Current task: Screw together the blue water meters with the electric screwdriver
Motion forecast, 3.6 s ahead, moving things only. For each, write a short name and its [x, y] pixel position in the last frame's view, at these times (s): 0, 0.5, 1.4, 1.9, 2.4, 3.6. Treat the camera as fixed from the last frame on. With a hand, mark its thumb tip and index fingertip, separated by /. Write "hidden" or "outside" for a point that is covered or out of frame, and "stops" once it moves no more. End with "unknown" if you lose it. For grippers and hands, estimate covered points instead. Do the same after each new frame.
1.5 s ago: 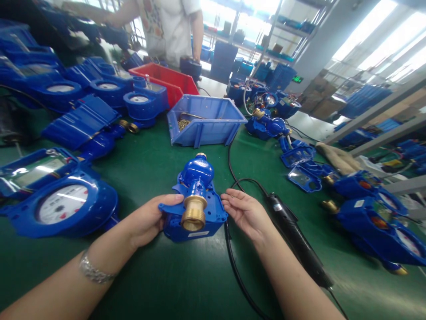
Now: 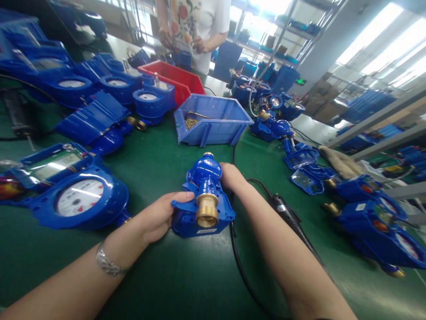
blue water meter with brass fittings: [205, 201] [207, 203] [204, 203] [218, 226] [221, 229] [225, 227]
black electric screwdriver: [293, 224] [293, 224] [293, 224] [292, 227] hidden [309, 175]
left hand: [197, 194]/[201, 201] [202, 197]/[210, 204] [203, 198]/[208, 205] [214, 219]/[215, 220] [215, 222]/[220, 220] [219, 223]/[219, 214]
right hand: [215, 161]/[215, 166] [230, 228]/[229, 236] [209, 222]/[216, 219] [289, 226]/[298, 213] unknown

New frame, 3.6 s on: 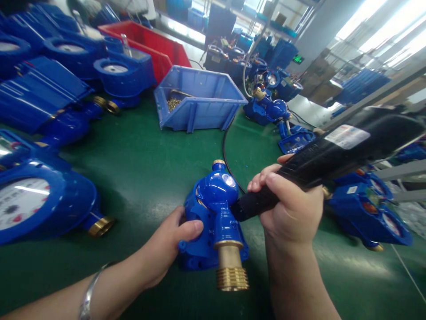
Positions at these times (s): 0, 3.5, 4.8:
blue water meter with brass fittings: [214, 222] [216, 225] [209, 213]
left hand: [206, 220]/[208, 207] [205, 225]/[211, 216] [206, 229]/[208, 218]

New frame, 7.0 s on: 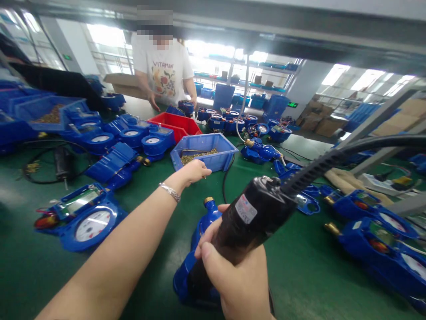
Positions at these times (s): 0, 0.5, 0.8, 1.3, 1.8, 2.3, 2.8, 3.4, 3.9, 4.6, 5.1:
blue water meter with brass fittings: [198, 251] [198, 251] [198, 251] [198, 251] [198, 251] [198, 251] [222, 256] [217, 260] [214, 262] [218, 257] [220, 257]
black electric screwdriver: [238, 229] [242, 231] [245, 229] [245, 225] [242, 224] [231, 216] [267, 219] [241, 188] [234, 192] [315, 239] [322, 263]
handful of brass screws: [204, 175] [199, 187] [196, 193] stops
right hand: [204, 236]/[213, 215] [205, 242]/[216, 214] [204, 244]/[213, 224] [207, 241]/[217, 210] [205, 242]/[216, 212] [196, 254]/[200, 211] [259, 195]/[257, 192] [212, 201]/[222, 188] [207, 205]/[217, 194] [290, 200]/[306, 186] [299, 248]/[306, 241]

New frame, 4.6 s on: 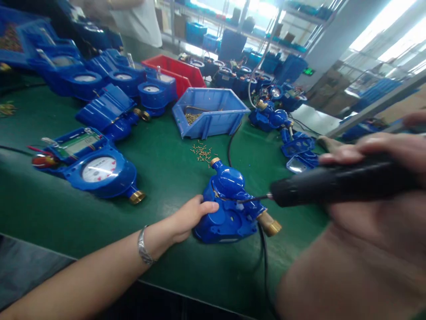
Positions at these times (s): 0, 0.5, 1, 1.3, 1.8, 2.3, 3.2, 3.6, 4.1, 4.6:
blue water meter with brass fittings: [226, 206] [232, 207] [237, 218] [234, 217] [233, 208] [233, 204] [252, 209] [254, 210] [255, 212] [261, 215]
black electric screwdriver: [353, 182] [314, 215] stops
left hand: [224, 206]/[224, 203] [219, 200]/[200, 178] [273, 211]/[262, 208] [269, 240]/[261, 207] [264, 247]/[253, 205] [245, 226]/[244, 203] [244, 201]/[236, 186] [252, 207]/[241, 188] [259, 228]/[246, 198] [261, 271]/[255, 215]
right hand: [350, 136]/[373, 121] [296, 204]/[304, 199] [279, 234]/[287, 231] [280, 244]/[281, 247] [276, 232]/[275, 239] [222, 238]/[225, 196] [258, 201]/[243, 189] [259, 201]/[243, 191] [263, 204]/[245, 192] [268, 207]/[253, 199]

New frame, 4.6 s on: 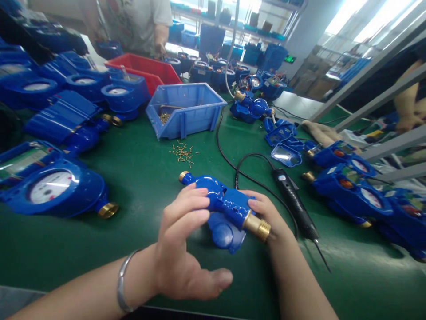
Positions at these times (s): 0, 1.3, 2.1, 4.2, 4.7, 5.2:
blue water meter with brass fittings: [225, 213] [235, 230] [149, 171] [121, 131] stops
blue water meter with brass fittings: [349, 193] [349, 193] [349, 193] hidden hidden [201, 215]
left hand: [231, 275]/[214, 216] [212, 242]/[225, 221] [154, 209]/[131, 189] unknown

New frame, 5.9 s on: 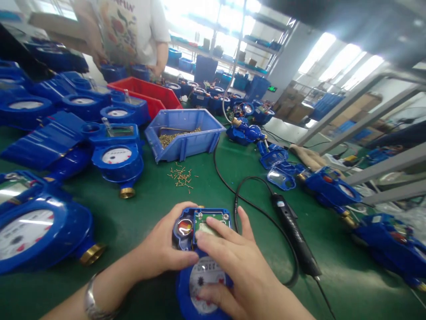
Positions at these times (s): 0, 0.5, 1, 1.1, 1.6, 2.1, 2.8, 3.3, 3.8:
blue meter cover with clear window: [281, 180] [280, 178] [281, 174] [279, 180] [266, 241] [262, 253] [255, 245] [247, 257] [245, 252]
left hand: [200, 256]/[198, 208] [200, 251]/[193, 204] [177, 234]/[183, 207] [176, 233]/[180, 234] [254, 263]/[256, 206] [267, 238]/[259, 244] [236, 213]/[233, 185] [256, 242]/[239, 244] [235, 213]/[232, 164]
right hand: [201, 286]/[197, 253] [289, 172]/[295, 170] [298, 172]/[298, 171] [306, 174]/[300, 170] [311, 216]/[292, 204] [302, 221]/[284, 211] [287, 209]/[268, 204] [275, 221]/[258, 212] [277, 214]/[261, 208]

